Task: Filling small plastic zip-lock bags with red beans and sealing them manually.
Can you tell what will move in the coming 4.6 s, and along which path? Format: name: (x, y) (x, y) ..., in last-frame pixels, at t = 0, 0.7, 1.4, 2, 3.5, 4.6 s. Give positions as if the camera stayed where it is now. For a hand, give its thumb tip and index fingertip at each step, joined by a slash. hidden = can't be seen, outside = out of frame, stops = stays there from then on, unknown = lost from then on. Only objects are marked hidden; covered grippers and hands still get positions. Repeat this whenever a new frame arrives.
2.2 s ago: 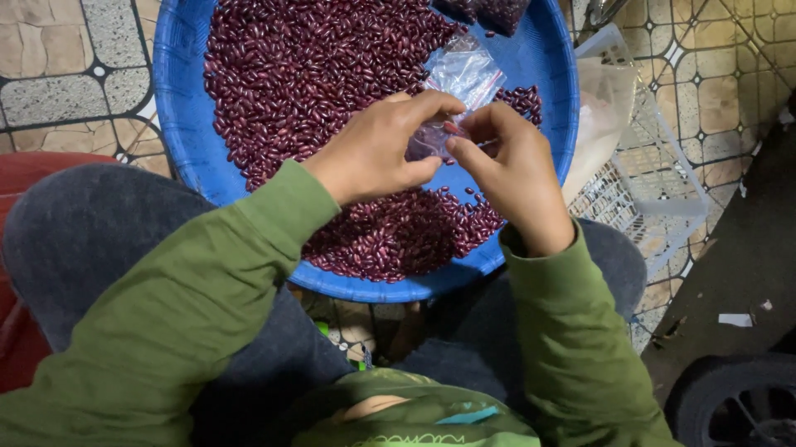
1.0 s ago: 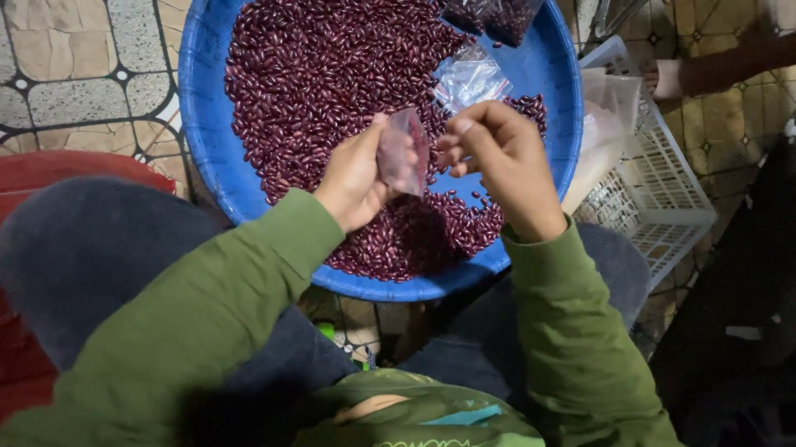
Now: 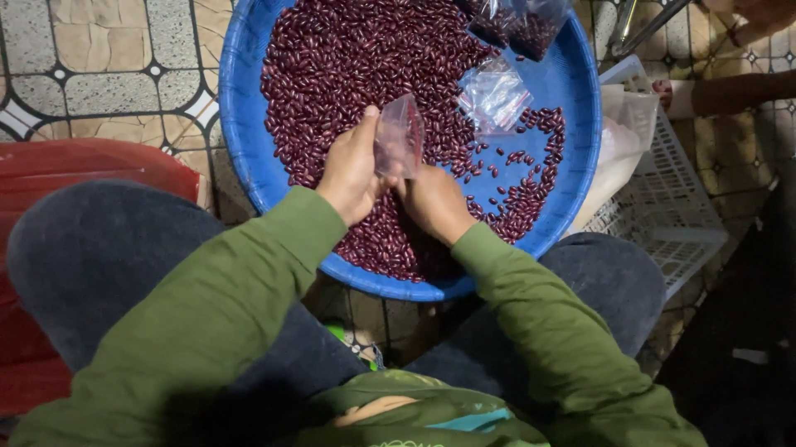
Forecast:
small clear zip-lock bag with red seal: (399, 138) (402, 139) (425, 147) (431, 151) (435, 151) (451, 156)
handful of red beans: hidden (464, 149) (474, 157) (479, 159) (491, 162) hidden
left hand: (373, 109)/(396, 134) (375, 107)/(397, 132) (401, 115)/(423, 140) (409, 119)/(428, 147) (414, 120)/(431, 146) (456, 138)/(451, 151)
right hand: (390, 175)/(407, 179) (456, 123)/(441, 134) (469, 121)/(453, 127) (482, 135)/(455, 132) (484, 127)/(467, 133) (459, 146)/(458, 152)

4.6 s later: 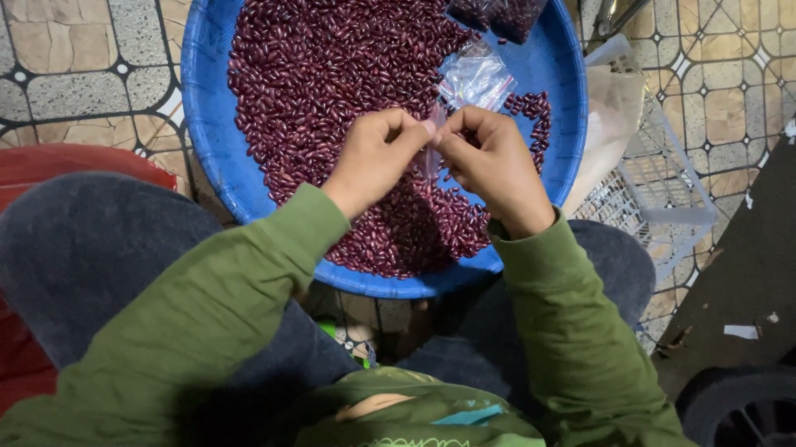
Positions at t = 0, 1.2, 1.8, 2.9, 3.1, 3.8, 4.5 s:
left hand: (435, 127)/(430, 141) (412, 140)/(403, 150) (410, 145)/(407, 152) (415, 141)/(416, 151) stops
right hand: (437, 136)/(437, 142) (439, 134)/(439, 142) (449, 139)/(433, 128) (456, 141)/(439, 125) stops

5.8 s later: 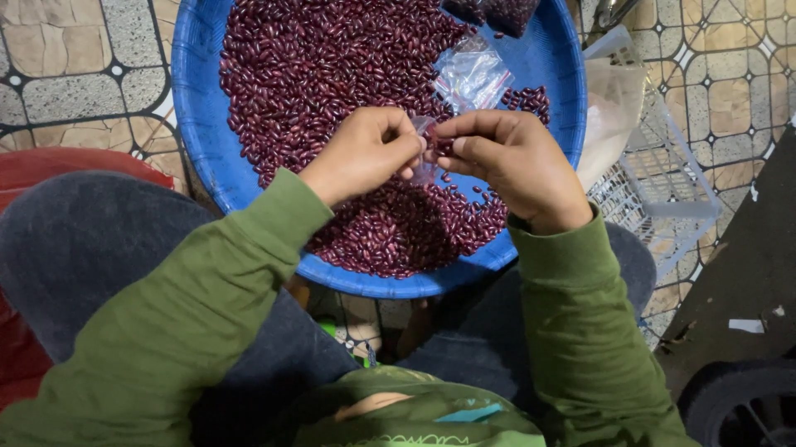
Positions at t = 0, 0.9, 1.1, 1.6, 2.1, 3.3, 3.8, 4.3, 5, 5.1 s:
small clear zip-lock bag with red seal: (423, 149) (425, 150) (426, 151) (428, 150) (430, 151) (430, 152) (432, 152) (433, 150) (437, 149) (443, 147)
right hand: (454, 146)/(435, 131) (472, 155)/(439, 131) (465, 149)/(442, 128) (463, 150)/(437, 130) (469, 154)/(435, 134) (476, 154)/(437, 134) (481, 158)/(436, 131) (464, 148)/(444, 126) (445, 142)/(444, 142) (459, 137)/(450, 134)

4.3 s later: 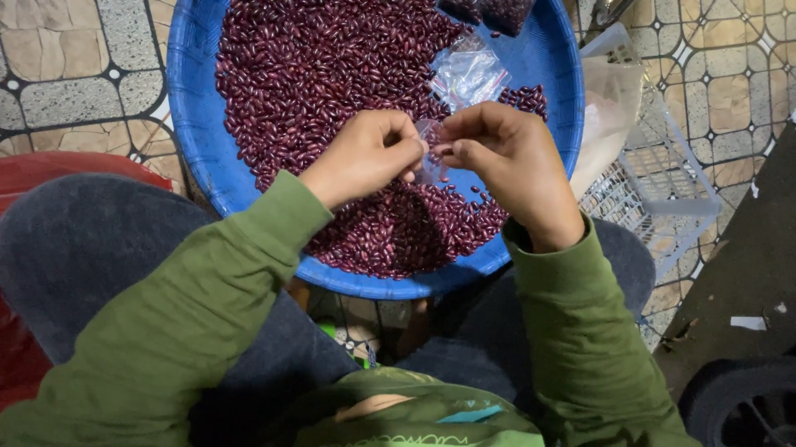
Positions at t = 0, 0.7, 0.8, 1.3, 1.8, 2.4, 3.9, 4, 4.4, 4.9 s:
small clear zip-lock bag with red seal: (429, 150) (434, 149) (440, 148) (444, 139) (406, 132) (396, 117) (412, 102) (414, 101) (420, 107) (421, 113)
handful of red beans: hidden hidden hidden hidden hidden hidden (509, 93) (508, 90) (494, 90) (491, 86)
left hand: (417, 149)/(421, 159) (422, 146)/(424, 156) (423, 147)/(424, 157) (408, 101)/(416, 105) (394, 104)/(429, 116) (383, 85)/(420, 101) (381, 78)/(412, 94) (383, 79)/(414, 91) (387, 82)/(414, 97) (392, 84)/(417, 102)
right hand: (461, 149)/(440, 126) (442, 143)/(441, 142) (456, 137)/(447, 134) (470, 121)/(460, 133) (546, 73)/(525, 78) (507, 117)/(516, 110) (489, 55)/(477, 66) (483, 49)/(469, 60) (454, 62)/(442, 79) (448, 66)/(445, 82)

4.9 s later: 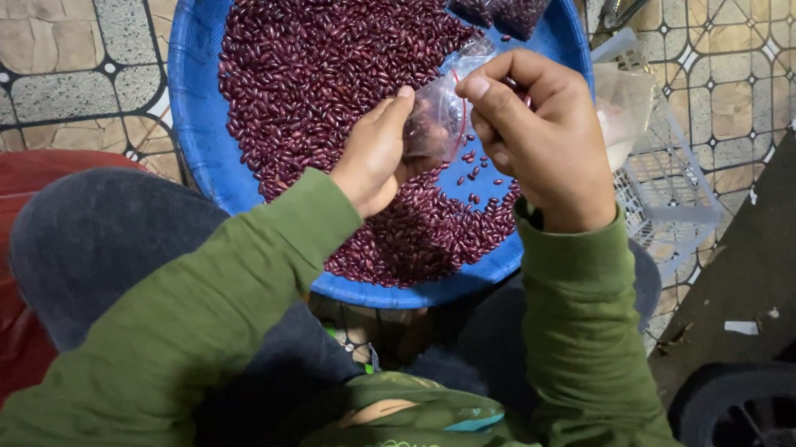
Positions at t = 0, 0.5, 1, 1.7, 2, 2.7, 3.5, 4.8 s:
handful of red beans: (517, 99) (507, 105) (502, 117) (498, 125) (503, 129) hidden hidden (513, 127)
right hand: (473, 78)/(468, 94) (475, 76)/(464, 95) (509, 89)/(465, 97) (494, 85)/(471, 95) (499, 86)/(470, 108) (491, 90)/(472, 114) (496, 75)/(480, 105) (509, 91)/(474, 106)

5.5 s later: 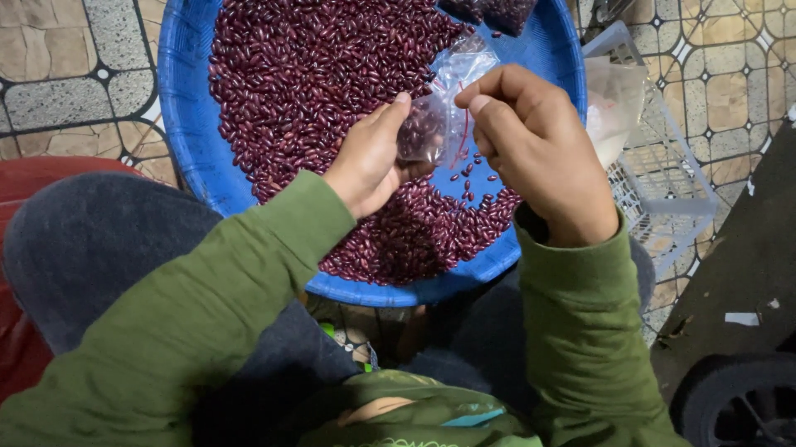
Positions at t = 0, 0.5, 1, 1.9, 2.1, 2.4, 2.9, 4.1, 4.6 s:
small clear zip-lock bag with red seal: (433, 129) (433, 130) (434, 131) (434, 134) (434, 134) (434, 135) (435, 134) (444, 129) (470, 93)
handful of red beans: hidden hidden hidden (502, 123) (509, 122) (509, 123) (510, 122) (438, 142) (466, 120)
left hand: (404, 95)/(430, 114) (403, 96)/(431, 115) (406, 99)/(433, 118) (408, 99)/(437, 115) (407, 100)/(433, 114) (407, 99)/(432, 117) (408, 99)/(433, 117) (436, 108)/(454, 147) (410, 65)/(459, 94)
right hand: (480, 100)/(460, 108) (480, 96)/(466, 114) (481, 91)/(477, 118) (490, 117)/(467, 105) (486, 120)/(468, 109) (479, 122)/(472, 109) (476, 120)/(472, 111) (474, 132)/(474, 55) (509, 77)/(509, 79)

